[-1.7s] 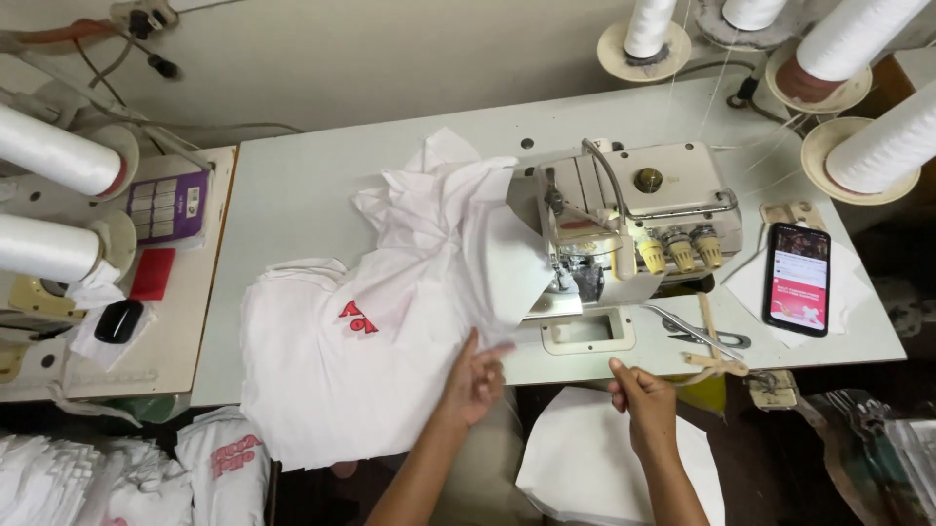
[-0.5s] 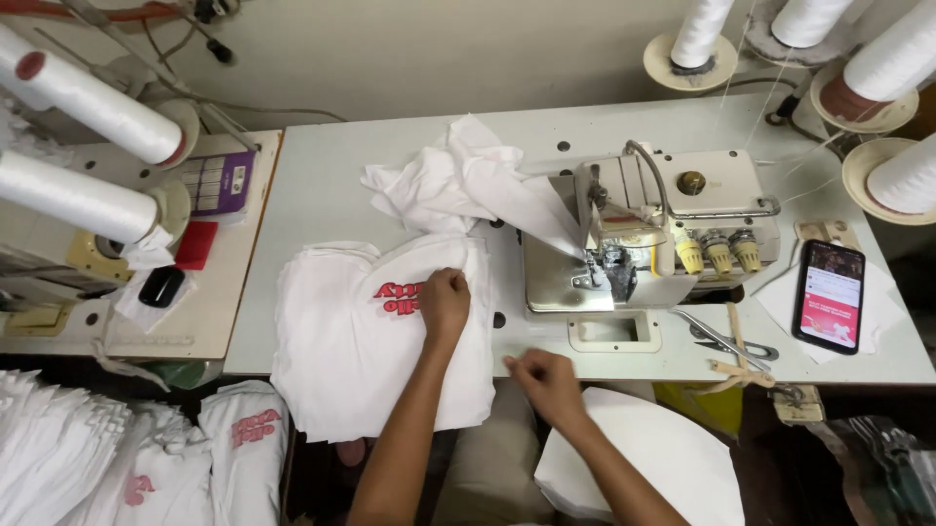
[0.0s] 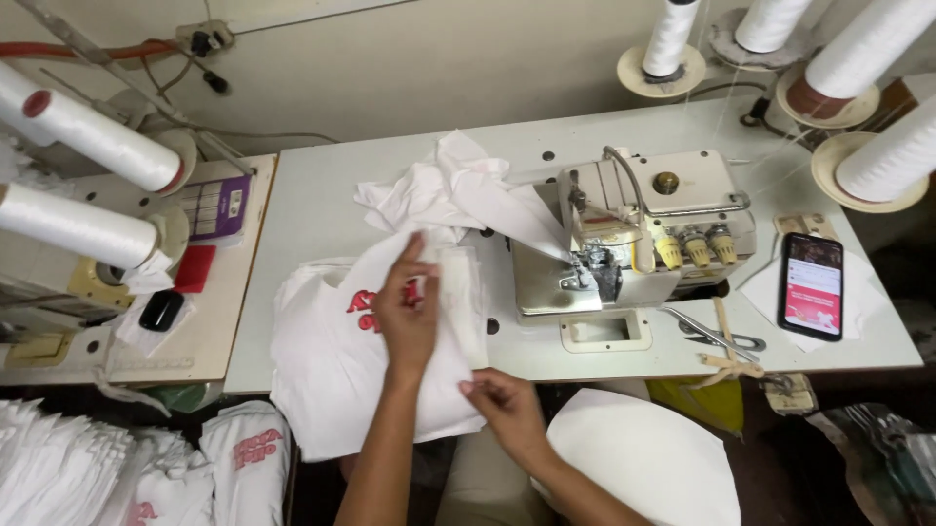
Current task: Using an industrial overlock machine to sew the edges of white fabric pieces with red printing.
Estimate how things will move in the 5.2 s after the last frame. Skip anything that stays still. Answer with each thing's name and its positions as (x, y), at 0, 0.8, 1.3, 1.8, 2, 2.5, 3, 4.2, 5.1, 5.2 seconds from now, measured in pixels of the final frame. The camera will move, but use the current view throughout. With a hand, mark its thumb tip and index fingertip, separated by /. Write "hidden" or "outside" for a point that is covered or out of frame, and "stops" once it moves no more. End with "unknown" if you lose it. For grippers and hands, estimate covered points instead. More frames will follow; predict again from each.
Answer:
white fabric panel with red print: (380, 351) (510, 348) (537, 361) (537, 361) (537, 361) (537, 361) (537, 361) (543, 411) (528, 379) (532, 360)
plain white fabric panel: (643, 460) (643, 460) (643, 460) (643, 460) (641, 461) (656, 463) (567, 438) (551, 410) (547, 393) (543, 378)
left hand: (433, 271)/(435, 275) (569, 371)/(571, 362) (559, 484)/(558, 484) (548, 476)/(556, 472) (554, 476)/(565, 466) (626, 419)/(624, 414) (542, 301)/(539, 303) (472, 299)/(476, 305) (501, 235)/(510, 243) (549, 241)/(553, 237)
right hand: (462, 385)/(460, 387) (630, 397)/(628, 392) (888, 128)/(919, 102) (783, 299)/(806, 271) (672, 438)/(660, 426) (706, 480)/(700, 467) (648, 478)/(639, 448) (655, 426)/(654, 417) (624, 421)/(638, 410) (617, 385)/(628, 372)

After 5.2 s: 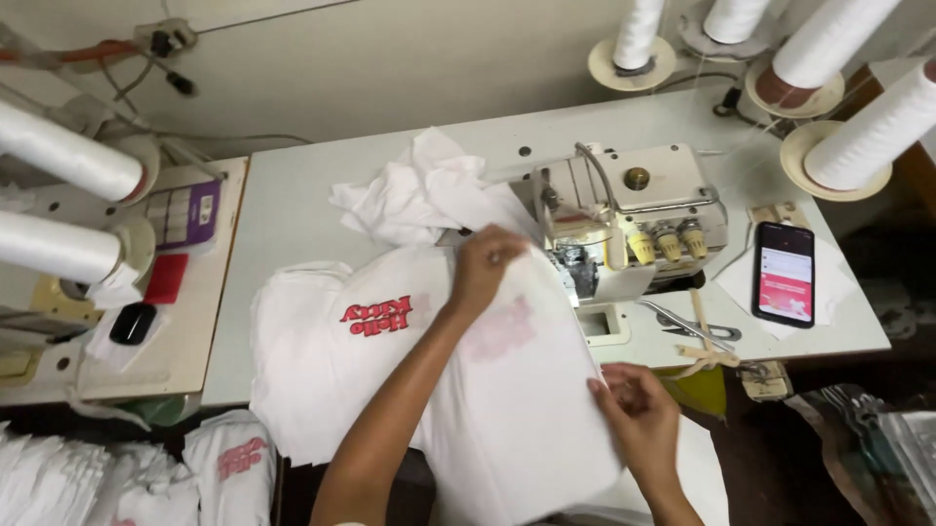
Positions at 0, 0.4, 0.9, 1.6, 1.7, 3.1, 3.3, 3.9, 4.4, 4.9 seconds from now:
white fabric panel with red print: (505, 373) (499, 353) (523, 344) (491, 309) (481, 300) (444, 192) stops
plain white fabric panel: (519, 387) (521, 350) (539, 342) (509, 316) (497, 302) (453, 195) stops
white fabric panel with red print: (348, 355) (348, 355) (348, 355) (348, 355) (348, 355) (348, 355) (353, 354) (358, 355) (428, 367) (429, 365)
left hand: (521, 249)/(525, 246) (543, 285)/(546, 281) (549, 283)/(550, 272) (475, 301)/(467, 269) (548, 308)/(533, 269) (405, 245)/(386, 220) (436, 287)/(423, 289) (437, 277)/(443, 281) (549, 293)/(541, 260) (539, 488)/(542, 473)
right hand: (593, 390)/(604, 377) (565, 337)/(570, 330) (590, 342)/(593, 335) (565, 358)/(564, 360) (568, 363)/(563, 373) (586, 377)/(590, 408) (527, 377)/(546, 408) (458, 382)/(476, 403) (562, 381)/(581, 400) (633, 433)/(629, 429)

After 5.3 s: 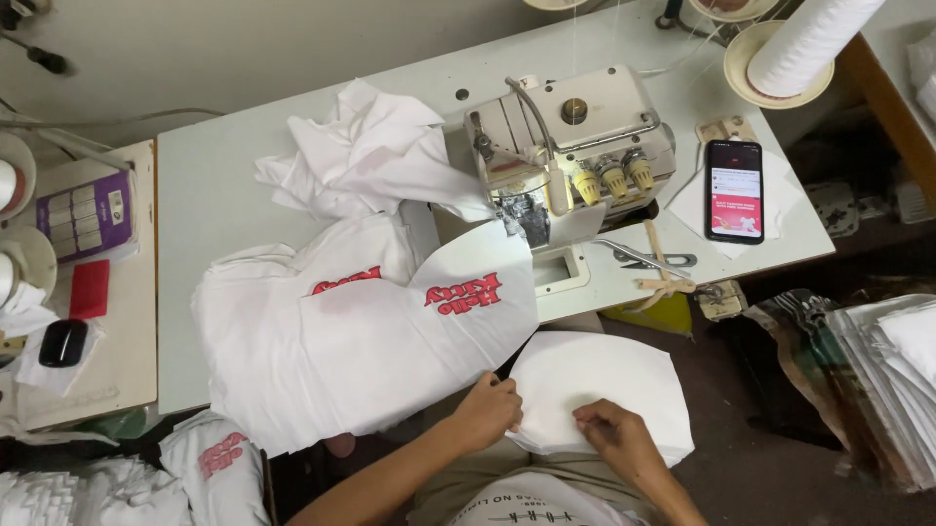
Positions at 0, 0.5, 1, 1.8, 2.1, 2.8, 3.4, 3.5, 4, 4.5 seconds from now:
white fabric panel with red print: (388, 343) (388, 343) (388, 343) (388, 343) (435, 323) (441, 398) (408, 425) (453, 375) (458, 306) (478, 303)
plain white fabric panel: (597, 392) (598, 392) (598, 396) (435, 359) (463, 330) (473, 394) (458, 404) (485, 369) (480, 303) (496, 297)
left hand: (506, 419)/(508, 427) (515, 422)/(518, 419) (561, 344)/(561, 343) (503, 235)/(490, 228) (501, 246)/(487, 245) (347, 330)/(336, 316) (261, 371)/(277, 363) (332, 274)/(344, 266) (496, 236)/(495, 232) (498, 238)/(494, 220)
right hand: (582, 422)/(576, 418) (544, 460)/(532, 421) (651, 401)/(648, 385) (527, 340)/(524, 333) (511, 312)/(512, 310) (578, 372)/(576, 371) (573, 424)/(599, 408) (564, 398)/(590, 378) (524, 290)/(530, 280) (542, 296)/(547, 289)

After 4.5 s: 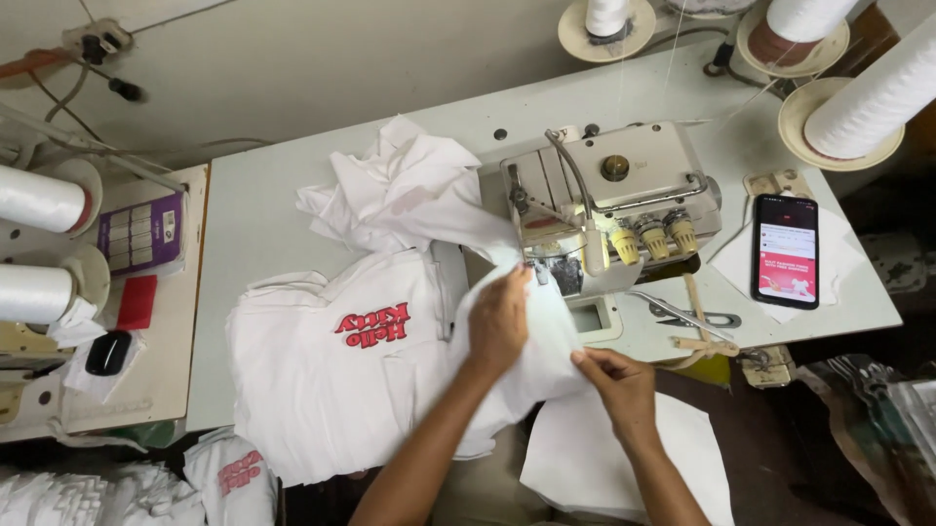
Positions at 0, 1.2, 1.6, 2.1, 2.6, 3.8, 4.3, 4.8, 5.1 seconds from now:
white fabric panel with red print: (505, 358) (454, 261) (461, 264) (409, 175) (416, 203) stops
plain white fabric panel: (524, 351) (468, 268) (476, 267) (415, 187) (424, 213) stops
white fabric panel with red print: (333, 368) (333, 368) (333, 368) (333, 368) (333, 377) (436, 407) (430, 382) (422, 381) (422, 381)
left hand: (529, 291)/(526, 272) (507, 247)/(490, 211) (460, 230)/(434, 208) (337, 186)/(330, 177) (421, 300)/(418, 302) (509, 302)/(514, 292) (532, 319)/(495, 280) (525, 484)/(538, 482) (528, 480)/(523, 485)
right hand: (571, 354)/(577, 347) (543, 312)/(544, 326) (560, 317)/(563, 344) (607, 368)/(610, 394) (482, 384)/(494, 410) (537, 395)/(552, 414) (583, 383)/(583, 375) (612, 468)/(605, 463) (599, 500)/(596, 492)

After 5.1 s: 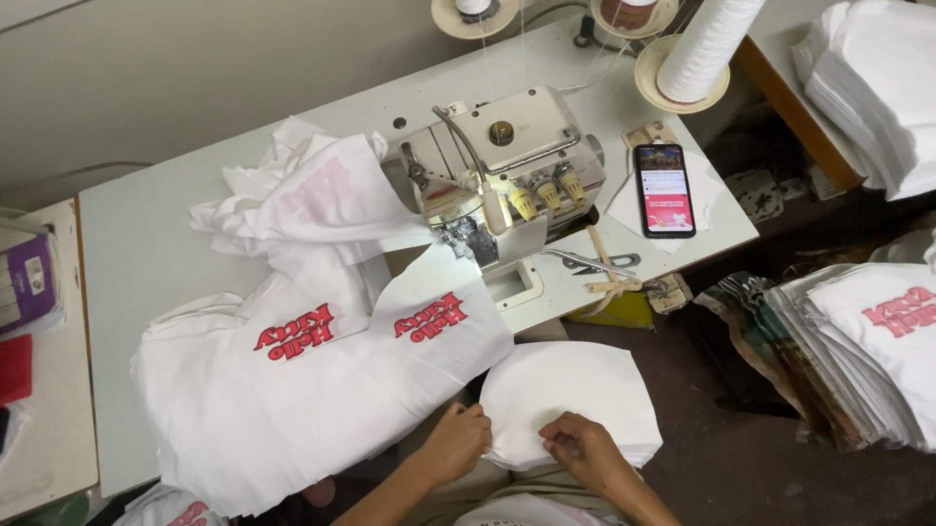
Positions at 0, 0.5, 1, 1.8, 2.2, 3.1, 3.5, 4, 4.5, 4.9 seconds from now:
white fabric panel with red print: (358, 373) (358, 373) (358, 373) (358, 373) (358, 373) (398, 363) (403, 404) (471, 425) (422, 449) (410, 343)
plain white fabric panel: (567, 400) (572, 400) (572, 404) (563, 411) (575, 433) (425, 351) (417, 402) (488, 425) (436, 463) (427, 340)
left hand: (485, 446)/(481, 452) (486, 432)/(490, 436) (501, 407)/(509, 411) (606, 378)/(606, 379) (458, 407)/(469, 406) (443, 268)/(431, 267) (317, 370)/(336, 366) (335, 374)/(330, 361) (188, 431)/(203, 428) (432, 245)/(432, 240)
right hand: (549, 444)/(544, 438) (517, 483)/(502, 445) (517, 467)/(535, 468) (624, 378)/(620, 363) (658, 480)/(636, 475) (487, 334)/(486, 326) (515, 422)/(515, 411) (568, 385)/(571, 383) (543, 477)/(557, 445) (516, 334)/(521, 311)

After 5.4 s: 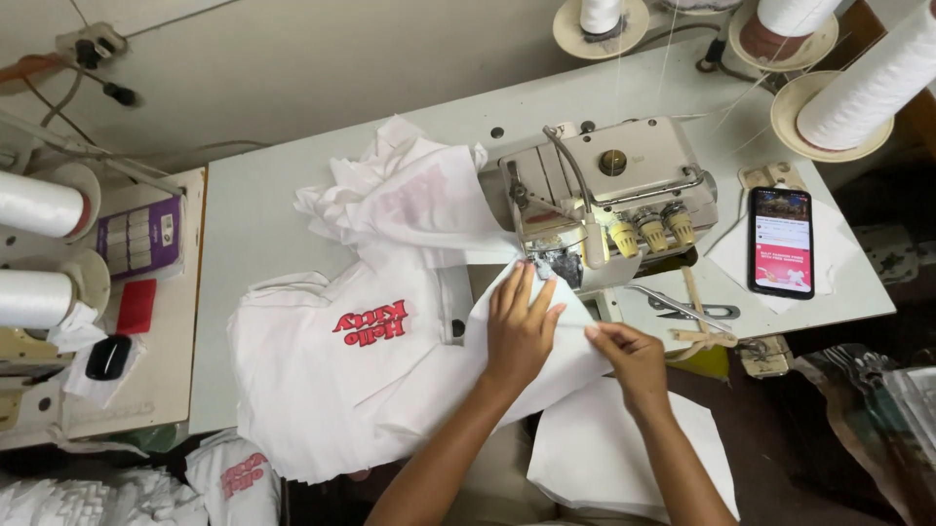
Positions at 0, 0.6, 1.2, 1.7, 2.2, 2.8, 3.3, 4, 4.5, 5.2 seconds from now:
white fabric panel with red print: (505, 358) (495, 331) (463, 293) (467, 271) (413, 202) (411, 194) (419, 209) stops
plain white fabric panel: (526, 354) (510, 328) (476, 296) (480, 273) (421, 207) (418, 198) (428, 215) stops
white fabric panel with red print: (339, 373) (339, 373) (339, 373) (339, 373) (339, 373) (339, 373) (342, 381) (413, 410) (449, 389) (437, 376)
left hand: (560, 304)/(552, 279) (487, 351)/(456, 315) (523, 271)/(503, 235) (471, 232)/(433, 209) (359, 213)/(358, 191) (347, 163)/(343, 152) (411, 299)/(414, 292) (496, 305)/(498, 300) (528, 310)/(502, 274) (545, 476)/(542, 480)
right hand: (583, 332)/(585, 326) (549, 321)/(551, 321) (554, 333)/(554, 344) (560, 300)/(563, 329) (573, 308)/(577, 341) (568, 310)/(581, 346) (487, 372)/(489, 369) (511, 403)/(535, 422) (587, 384)/(588, 377) (611, 486)/(608, 480)

